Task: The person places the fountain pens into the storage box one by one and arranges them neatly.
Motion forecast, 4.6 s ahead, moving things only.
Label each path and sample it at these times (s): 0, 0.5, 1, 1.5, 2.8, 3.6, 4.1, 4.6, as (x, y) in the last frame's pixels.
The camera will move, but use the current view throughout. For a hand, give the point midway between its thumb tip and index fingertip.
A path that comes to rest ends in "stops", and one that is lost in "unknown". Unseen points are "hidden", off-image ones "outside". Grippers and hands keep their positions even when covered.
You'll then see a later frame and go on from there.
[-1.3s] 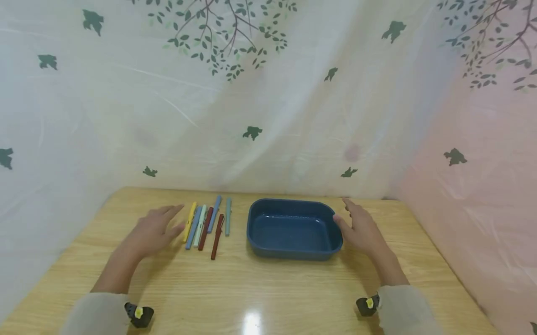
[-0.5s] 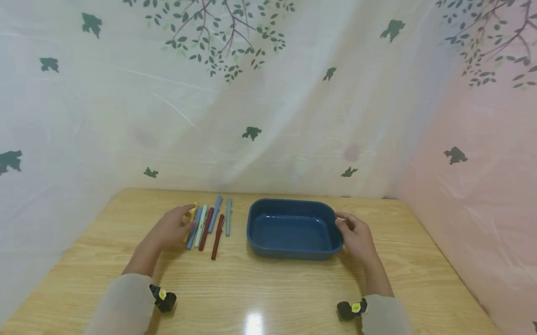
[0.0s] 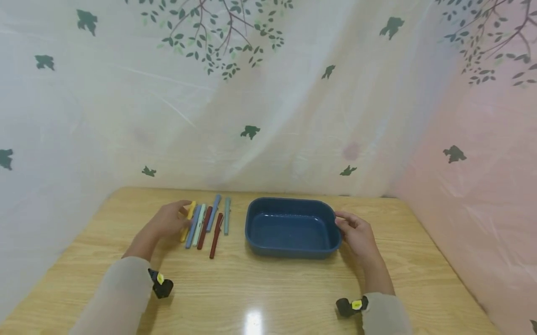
yellow fountain pen: (188, 221) (186, 220) (186, 220) (183, 215) (240, 187) (301, 194) (320, 210) (320, 224)
left hand: (193, 211) (190, 215) (189, 218) (188, 214) (245, 183) (305, 191) (325, 208) (325, 224)

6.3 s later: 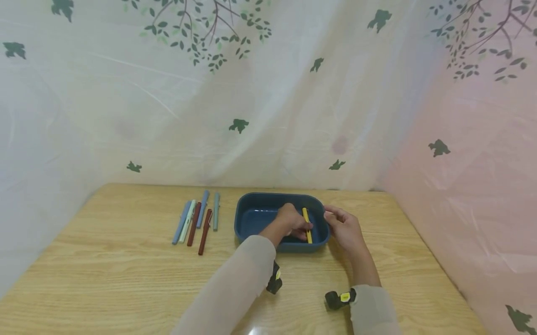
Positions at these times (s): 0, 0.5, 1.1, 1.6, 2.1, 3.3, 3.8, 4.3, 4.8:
left hand: (308, 225) (302, 219) (284, 195) (250, 185) (214, 189) (185, 213) stops

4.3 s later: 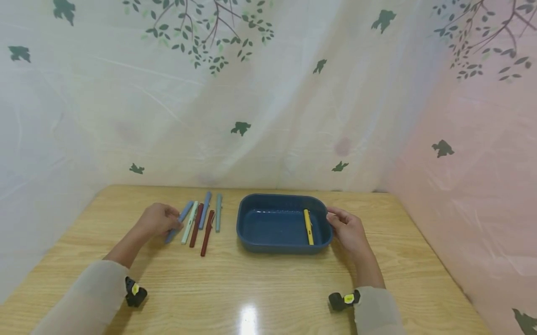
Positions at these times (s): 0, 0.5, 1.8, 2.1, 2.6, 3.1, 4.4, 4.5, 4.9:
blue fountain pen: (179, 222) (180, 222) (177, 222) (174, 214) (184, 199) (213, 192) (274, 205) (277, 208) (290, 218)
left hand: (181, 221) (183, 219) (179, 220) (177, 211) (189, 197) (217, 190) (278, 204) (282, 206) (294, 219)

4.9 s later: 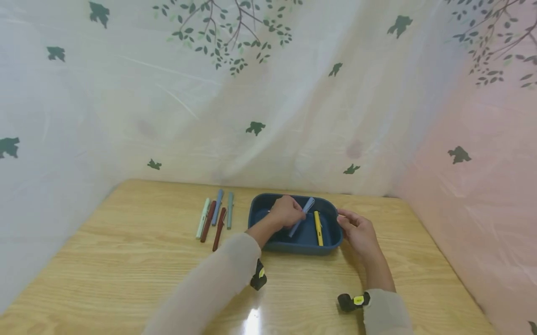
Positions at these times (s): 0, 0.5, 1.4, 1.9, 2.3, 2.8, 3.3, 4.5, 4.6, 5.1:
blue fountain pen: (301, 217) (309, 226) stops
left hand: (305, 218) (310, 228) (309, 224) (309, 225) (308, 219) (294, 210) (262, 199) (204, 211) stops

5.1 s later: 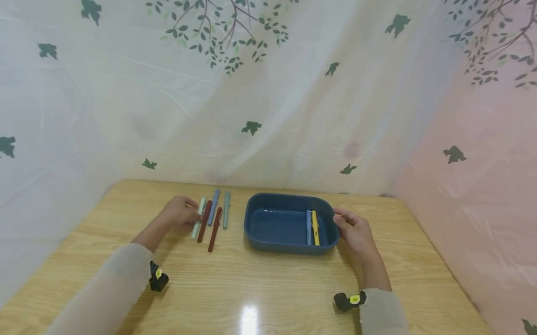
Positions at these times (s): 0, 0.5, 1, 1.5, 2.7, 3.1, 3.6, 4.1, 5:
pale mint fountain pen: (198, 218) (195, 218) (192, 215) (198, 204) (248, 195) (263, 198) (282, 208) (297, 219) (302, 226)
left hand: (200, 214) (198, 213) (195, 209) (201, 197) (253, 191) (269, 193) (287, 203) (302, 215) (304, 225)

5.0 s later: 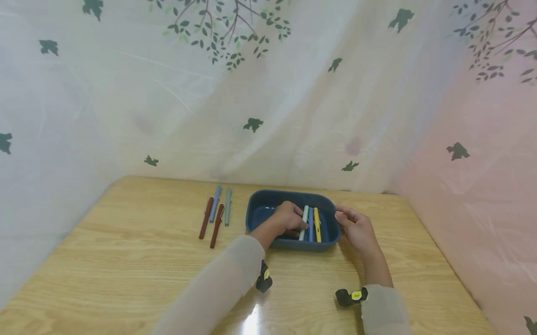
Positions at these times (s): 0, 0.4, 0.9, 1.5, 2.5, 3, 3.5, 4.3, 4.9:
left hand: (306, 222) (307, 223) (306, 223) (304, 219) (263, 189) (240, 192) (222, 194) (209, 209) (207, 212)

